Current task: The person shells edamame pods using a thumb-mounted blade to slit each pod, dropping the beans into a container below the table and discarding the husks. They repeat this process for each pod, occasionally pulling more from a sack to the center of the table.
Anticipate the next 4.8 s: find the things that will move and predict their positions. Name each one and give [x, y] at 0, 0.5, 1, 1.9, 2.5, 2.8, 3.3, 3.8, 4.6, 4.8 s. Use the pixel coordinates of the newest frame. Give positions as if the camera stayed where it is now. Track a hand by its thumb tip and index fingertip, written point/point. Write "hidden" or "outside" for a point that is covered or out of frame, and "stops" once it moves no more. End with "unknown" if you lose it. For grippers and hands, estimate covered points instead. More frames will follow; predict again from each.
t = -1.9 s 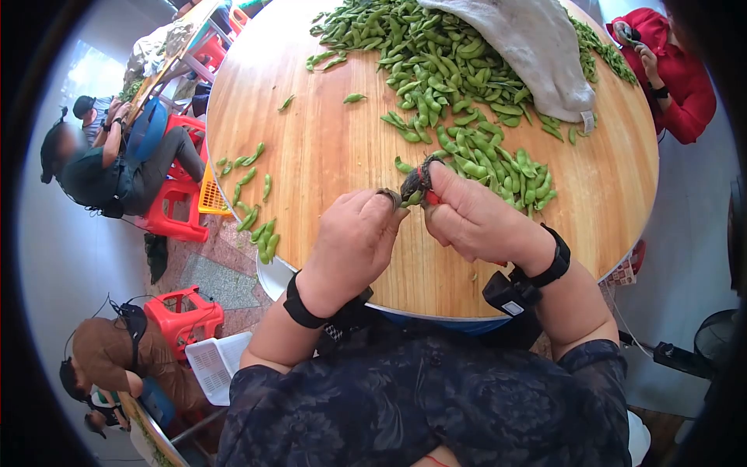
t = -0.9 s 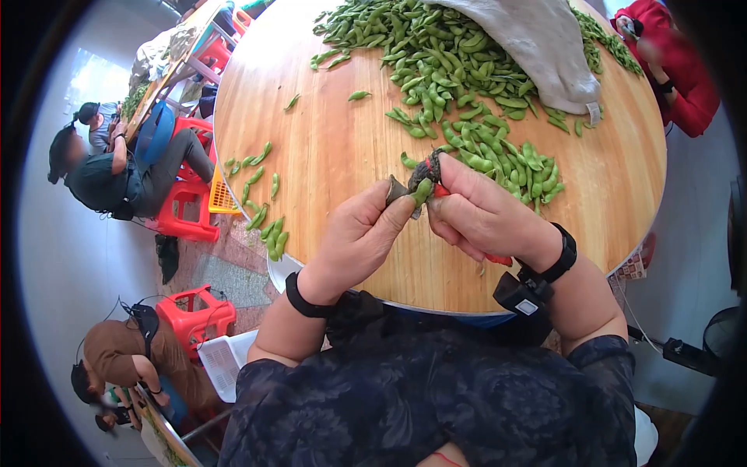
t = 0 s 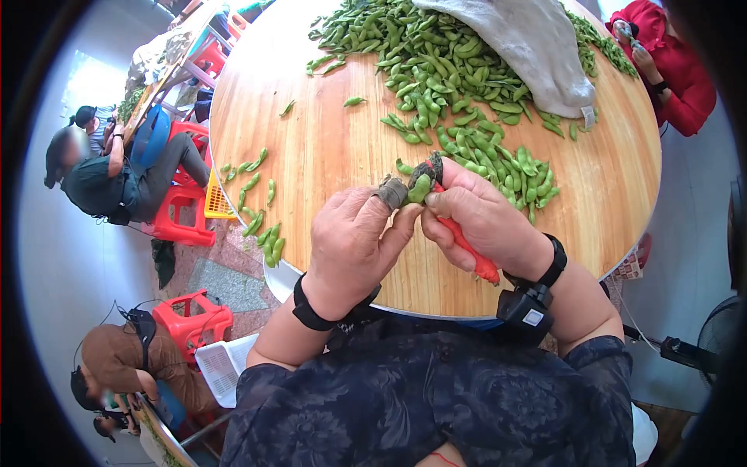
red-handled cutting tool: [460, 237] [459, 238] [464, 237] [440, 190] [375, 135] [344, 112] [358, 101] [429, 181] [455, 192] [456, 198]
green edamame pod: [418, 189] [412, 202] [414, 210] [418, 189] [405, 193] [290, 176] [275, 194] stops
green edamame pod: [354, 102] [354, 102] [354, 102] [354, 102] [354, 102] [354, 102] [348, 113] [412, 175] [432, 194] [432, 200]
left hand: [411, 210]/[399, 191] [396, 203]/[403, 217] [399, 185]/[407, 221] [416, 191]/[425, 197] [392, 193]/[403, 183] [395, 195]/[402, 195] [387, 180]/[397, 185] [400, 177]/[416, 194] [428, 207]/[435, 218] [425, 211]/[420, 218]
right hand: [435, 199]/[418, 203] [433, 200]/[426, 206] [428, 203]/[422, 210] [431, 192]/[444, 183] [403, 188]/[408, 171] [331, 124]/[342, 107] [345, 117]/[346, 106] [417, 188]/[410, 159] [457, 200]/[456, 198] [459, 208]/[457, 203]

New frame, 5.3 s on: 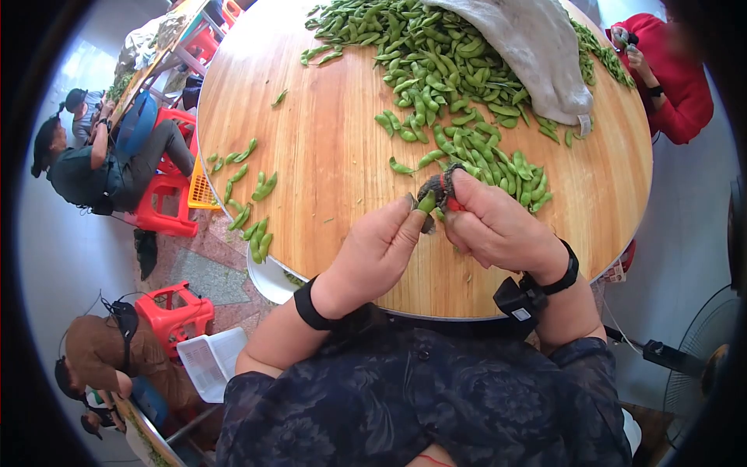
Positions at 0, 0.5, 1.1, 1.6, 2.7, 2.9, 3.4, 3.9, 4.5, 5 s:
red-handled cutting tool: [454, 207] [473, 236] [458, 205] [484, 231] hidden hidden [451, 203] stops
green edamame pod: [427, 203] [429, 203] [426, 208] [431, 191] [388, 202] [347, 203] stops
green edamame pod: [400, 167] [400, 167] [400, 167] [400, 167] [394, 169] [393, 169] [404, 191] [427, 204] [426, 220] [430, 203]
left hand: [421, 221]/[419, 227] [412, 203]/[430, 235] [427, 218]/[418, 226] [429, 208]/[417, 220] [370, 236]/[382, 240] [329, 225]/[343, 226] [397, 201]/[406, 211] [418, 222]/[410, 224] [413, 219]/[421, 228] [430, 215]/[422, 229]
right hand: [459, 209]/[435, 205] [455, 211]/[439, 212] [451, 207]/[441, 211] [448, 194]/[447, 195] [401, 199]/[402, 191] [399, 178]/[392, 158] [422, 192]/[417, 172] [450, 217]/[452, 209] [440, 222]/[440, 212] [436, 215]/[448, 206]

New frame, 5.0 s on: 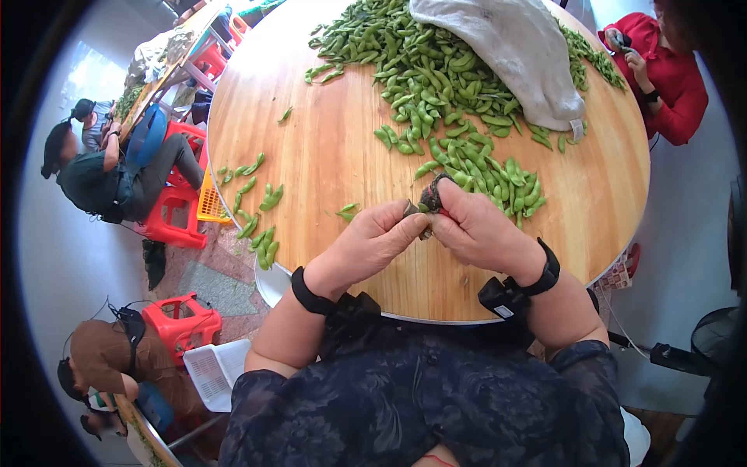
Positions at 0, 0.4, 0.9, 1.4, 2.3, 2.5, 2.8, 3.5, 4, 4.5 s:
red-handled cutting tool: [445, 214] [449, 209] [454, 202] [459, 196] [437, 218] [437, 222] [438, 224] [462, 260] [448, 240] [434, 222]
green edamame pod: [423, 209] [371, 207] [288, 237] stops
green edamame pod: [383, 138] [383, 138] hidden hidden [413, 224] [415, 226] [422, 231] [413, 219] [408, 214] [412, 212]
left hand: [423, 220]/[416, 234] [344, 220]/[360, 214] [369, 228]/[383, 224] [365, 212]/[378, 218] [416, 241]/[413, 250] [412, 240]/[396, 251] [419, 244]/[405, 248] [409, 230]/[410, 238] [415, 217]/[433, 228] [408, 220]/[425, 218]
right hand: [429, 220]/[440, 211] [378, 211]/[392, 199] [382, 168]/[380, 157] [426, 193]/[428, 179] [438, 225]/[426, 223] [440, 229]/[423, 223] [439, 227]/[420, 221] [430, 215]/[426, 226] [428, 223]/[438, 220] [420, 222]/[430, 216]

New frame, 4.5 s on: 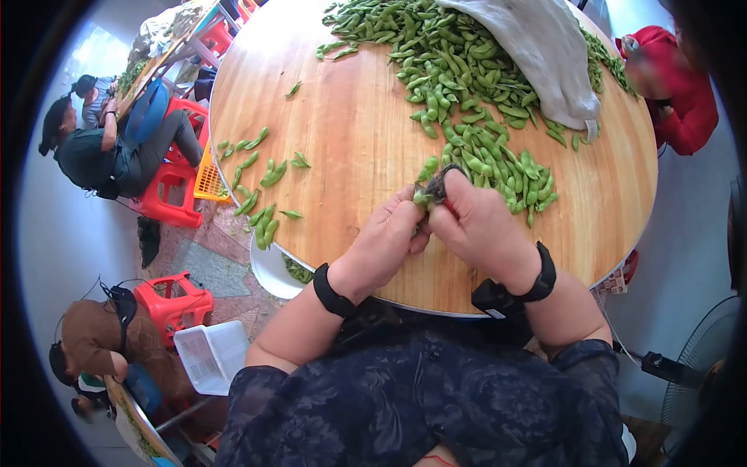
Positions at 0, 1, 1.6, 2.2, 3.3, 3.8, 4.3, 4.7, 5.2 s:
red-handled cutting tool: [449, 208] [442, 187] hidden hidden [482, 223] [472, 221] [462, 219] [438, 220] [451, 218]
green edamame pod: [421, 197] [421, 181] [292, 177] stops
green edamame pod: hidden hidden hidden hidden [446, 197] [442, 201] [438, 226] [405, 235] [343, 192]
left hand: [422, 204]/[439, 203] [389, 198]/[404, 191] [385, 180]/[404, 185] [385, 175]/[397, 173] [439, 207]/[428, 211] [430, 204]/[438, 218] [431, 226]/[445, 236] [409, 240]/[423, 241] [328, 184]/[345, 187]
right hand: [434, 207]/[446, 201] [418, 181]/[432, 182] [433, 139]/[435, 129] [436, 170]/[432, 153] [466, 201]/[452, 195] [458, 205]/[458, 200] [449, 221]/[446, 214] [424, 225]/[425, 223] [431, 199]/[429, 187]

